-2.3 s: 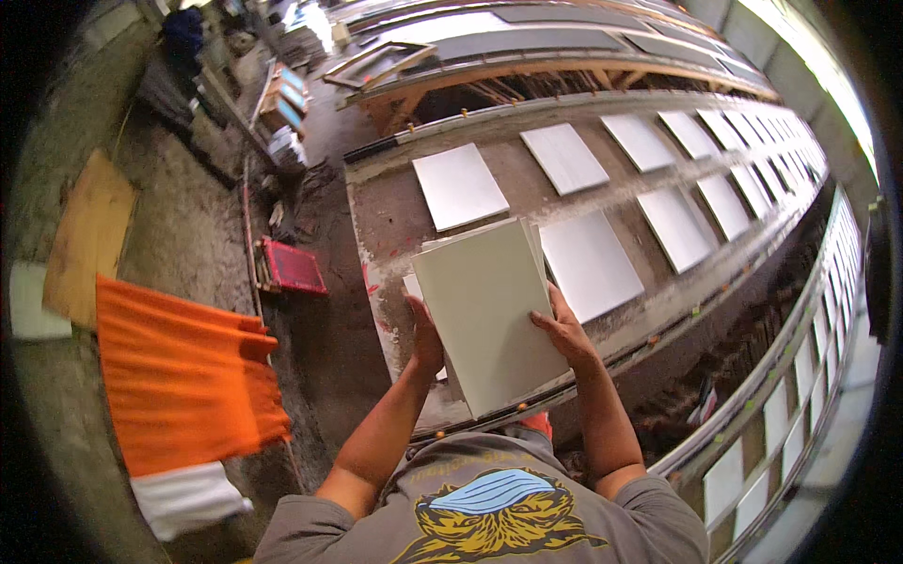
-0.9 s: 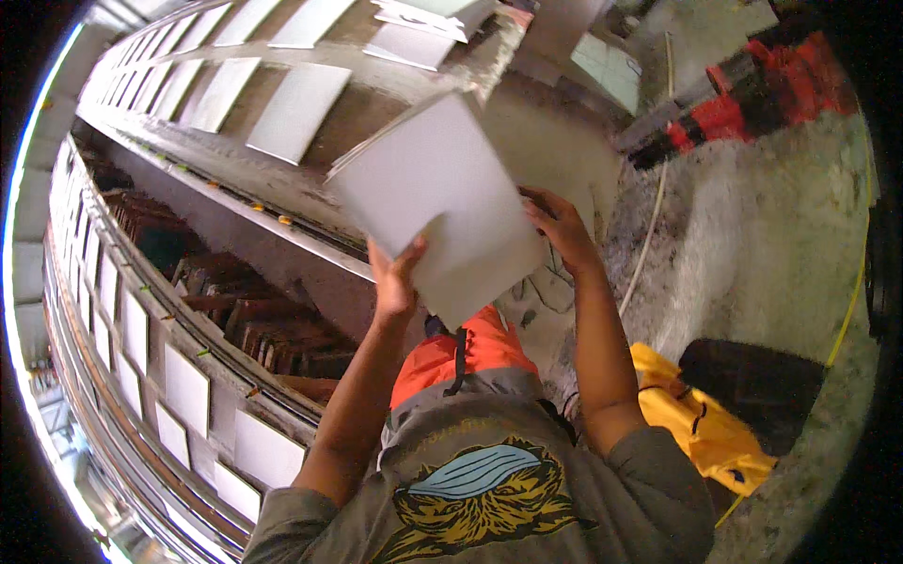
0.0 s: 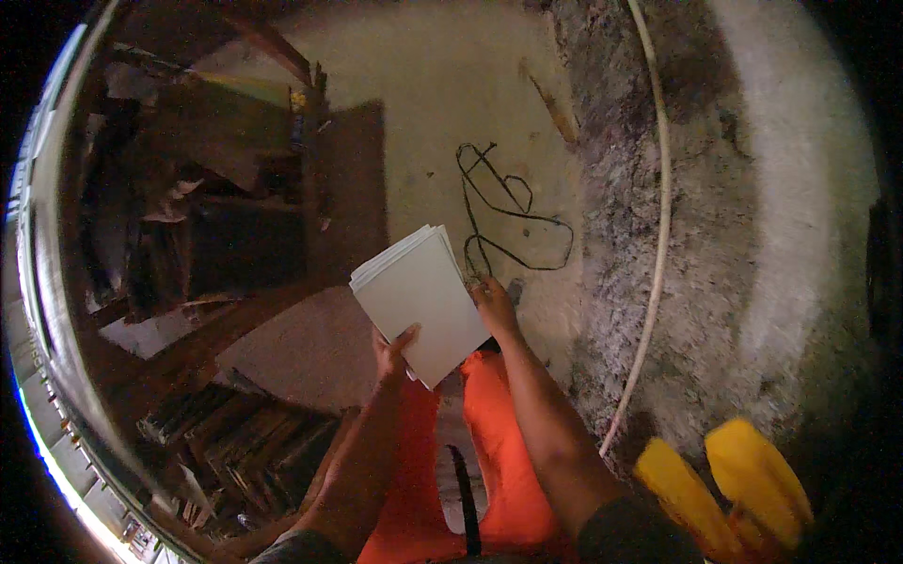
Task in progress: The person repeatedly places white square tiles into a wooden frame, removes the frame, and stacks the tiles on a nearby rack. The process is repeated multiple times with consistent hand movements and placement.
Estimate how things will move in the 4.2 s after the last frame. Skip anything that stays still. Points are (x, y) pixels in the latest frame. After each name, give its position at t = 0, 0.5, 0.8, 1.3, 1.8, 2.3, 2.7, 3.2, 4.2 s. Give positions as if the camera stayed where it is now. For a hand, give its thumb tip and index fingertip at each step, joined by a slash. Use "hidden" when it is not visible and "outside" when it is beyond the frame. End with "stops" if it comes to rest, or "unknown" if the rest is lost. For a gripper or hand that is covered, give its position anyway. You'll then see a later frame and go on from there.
stack of white tiles: (420, 303) (406, 290) (403, 287) (442, 347) (271, 431) (137, 507) (122, 508) (158, 472) (203, 522)
long black strap: (508, 211) (509, 213) (507, 212) (491, 211) (366, 378) hidden hidden (46, 219) (87, 255)
left hand: (411, 329)/(397, 312) (394, 310)/(389, 304) (372, 301)/(393, 305) (363, 370)/(398, 357) (224, 471)/(234, 463) (142, 556)/(130, 535) unknown
right hand: (474, 288)/(480, 278) (468, 254)/(475, 236) (468, 252)/(475, 240) (472, 298)/(462, 286) (113, 364)/(128, 349) unknown

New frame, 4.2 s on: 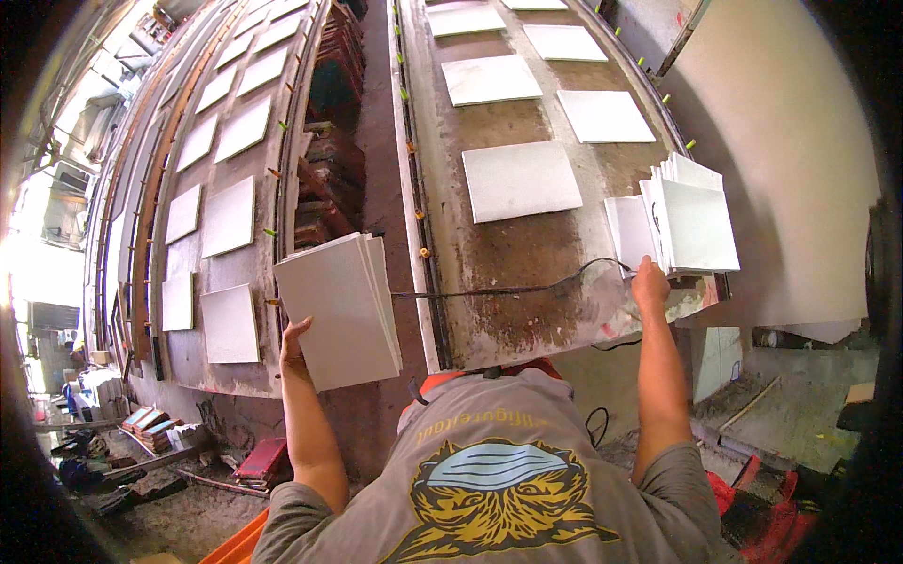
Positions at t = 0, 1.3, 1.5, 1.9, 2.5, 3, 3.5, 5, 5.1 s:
stack of white tiles: (339, 312) (505, 295) (499, 301) (498, 300) (493, 299) (494, 300) (495, 300) (492, 288) (492, 287)
long black strap: (543, 286) (420, 309) (422, 312) (602, 335) (557, 302) (582, 318) (582, 318) (576, 298) (575, 298)
left hand: (307, 319)/(317, 307) (334, 287)/(338, 289) (355, 289)/(352, 288) (439, 324)/(438, 302) (445, 313)/(436, 310) (457, 275)/(434, 262) (459, 272)/(441, 259) (407, 285)/(399, 296) (408, 288)/(400, 299)
right hand: (640, 267)/(646, 267) (533, 293)/(536, 283) (527, 298)/(534, 287) (537, 304)/(554, 291) (564, 301)/(564, 296) (532, 279)/(550, 257) (529, 279)/(544, 253) (522, 299)/(548, 297) (515, 296)/(541, 298)

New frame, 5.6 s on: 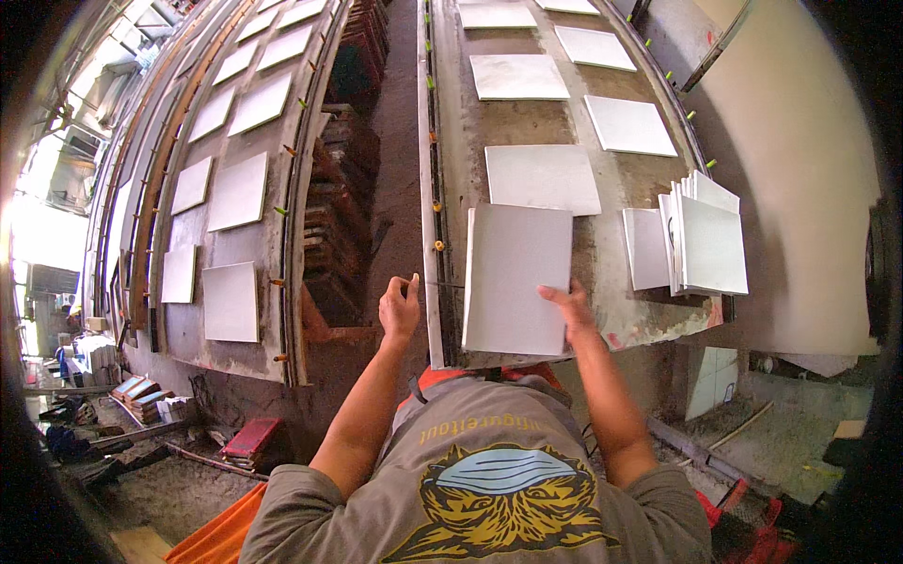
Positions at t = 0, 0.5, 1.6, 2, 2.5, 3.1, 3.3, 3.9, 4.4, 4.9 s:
stack of white tiles: (518, 278) (501, 300) (499, 300) (497, 299) (499, 295) (486, 283) (485, 283) (494, 290) stops
long black strap: (444, 285) (420, 289) (412, 281) (565, 342) (548, 362) (553, 338) (556, 304) (568, 285) (581, 292) (575, 295)
left hand: (415, 276)/(407, 289) (386, 276)/(381, 288) (349, 257)/(345, 270) (500, 368)/(498, 313) (494, 372)/(494, 316) (525, 359)/(536, 338) (525, 360)/(536, 339) (536, 349)/(544, 319) (433, 307)/(427, 307) (417, 299)/(409, 306)
right hand: (542, 290)/(553, 278) (525, 307)/(538, 293) (521, 308)/(539, 296) (520, 308)/(543, 296) (542, 373)/(546, 366) (561, 342)/(564, 341) (564, 300)/(570, 303) (579, 296)/(592, 286) (496, 312)/(532, 271) (500, 303)/(527, 264)

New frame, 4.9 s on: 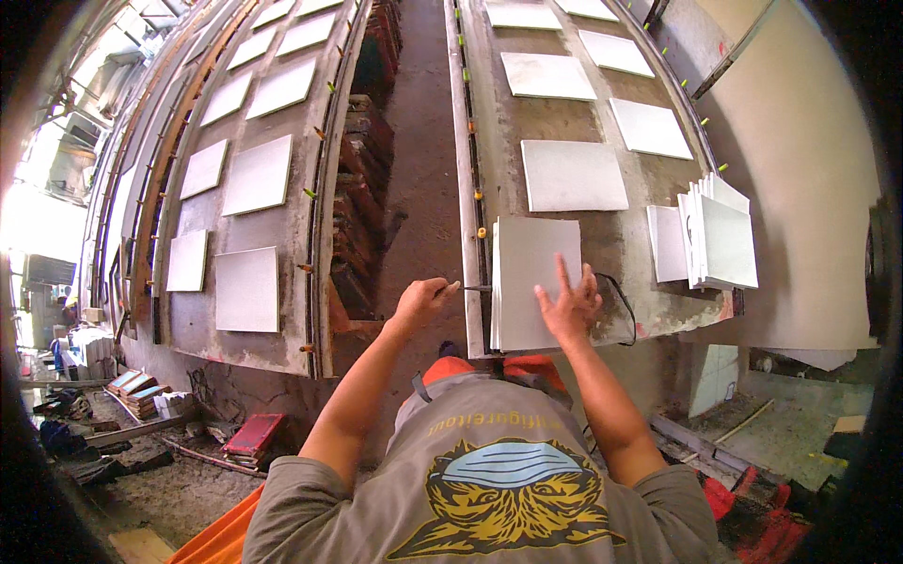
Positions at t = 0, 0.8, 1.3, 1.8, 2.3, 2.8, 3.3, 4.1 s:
left hand: (455, 287)/(444, 294) (465, 292)/(454, 300) (458, 290)/(447, 297) (435, 295)/(429, 291) (406, 264)/(405, 262) (431, 205)/(428, 202) (441, 122)/(441, 127) (427, 50)/(430, 58)
right hand: (536, 293)/(565, 254) (556, 279)/(600, 257) (541, 283)/(584, 258) (509, 291)/(528, 259) (484, 283)/(516, 262) (430, 229)/(465, 193) (428, 145)/(460, 119) (422, 63)/(447, 42)

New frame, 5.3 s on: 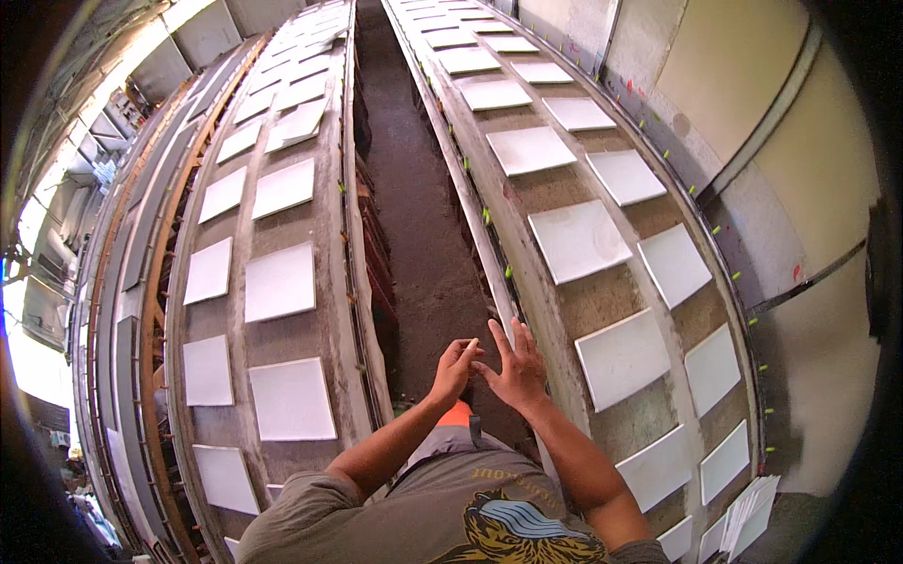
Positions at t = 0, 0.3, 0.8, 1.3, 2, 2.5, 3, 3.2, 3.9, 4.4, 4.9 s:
single off-white tile: (301, 121) (301, 121) (301, 121) (301, 121) (307, 127) (306, 139) (306, 139) (303, 122) (373, 56) (377, 31) (375, 28)
left hand: (472, 343)/(477, 343) (467, 292)/(473, 295) (438, 219)/(448, 226) (418, 151)/(427, 161) (318, 121)/(304, 123) (318, 132)/(289, 133) (309, 128)/(286, 131) (300, 110)/(280, 121) (355, 58)/(356, 62) (362, 32)/(360, 35) (362, 32)/(362, 35)
right hand: (477, 366)/(495, 321) (470, 308)/(489, 264) (444, 228)/(461, 192) (419, 161)/(430, 140) (373, 100)/(380, 86) (358, 96)/(362, 85) (357, 100)/(359, 90) (357, 96)/(360, 85) (387, 49)/(390, 49) (388, 30)/(390, 28) (381, 24)/(388, 20)

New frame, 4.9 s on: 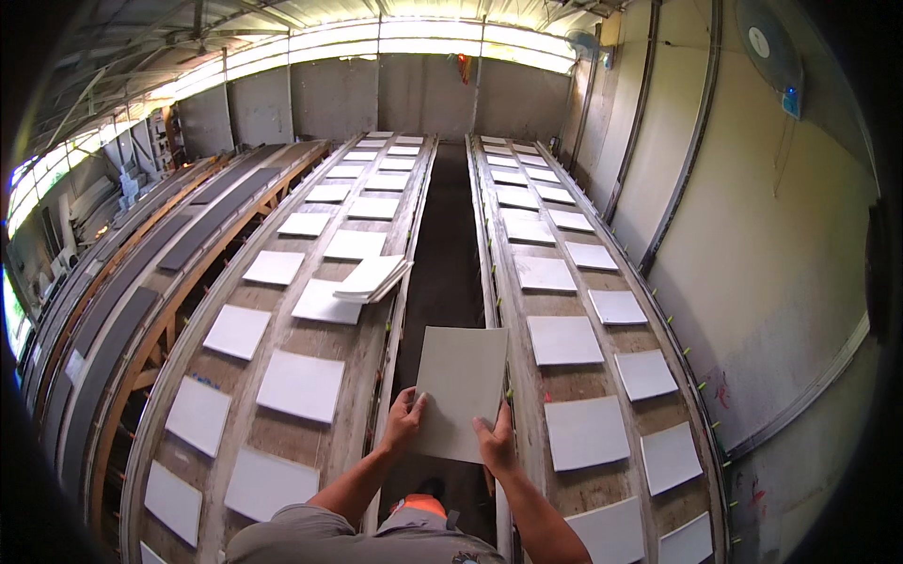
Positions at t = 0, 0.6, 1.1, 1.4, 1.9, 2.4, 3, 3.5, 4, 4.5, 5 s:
single off-white tile: (459, 393) (426, 301) (383, 264) (376, 253) (373, 257) (370, 259) (428, 259) (582, 358) (645, 481) outside outside
stack of white tiles: (372, 278) (372, 278) (372, 278) (372, 278) (386, 291) (384, 293) (439, 298) (565, 391) (606, 496) outside outside
left hand: (424, 396)/(424, 389) (401, 328)/(394, 323) (367, 296)/(353, 294) (364, 285)/(350, 280) (369, 285)/(353, 283) (361, 277)/(358, 292) (407, 290)/(415, 298) (527, 339)/(554, 364) (604, 463)/(612, 464) (614, 543)/(616, 548) outside
right hand: (477, 416)/(496, 392) (443, 342)/(461, 320) (391, 309)/(409, 293) (379, 297)/(396, 284) (378, 298)/(402, 290) (381, 302)/(397, 284) (445, 309)/(476, 285) (560, 417)/(613, 398) (597, 512)/(638, 521) outside outside

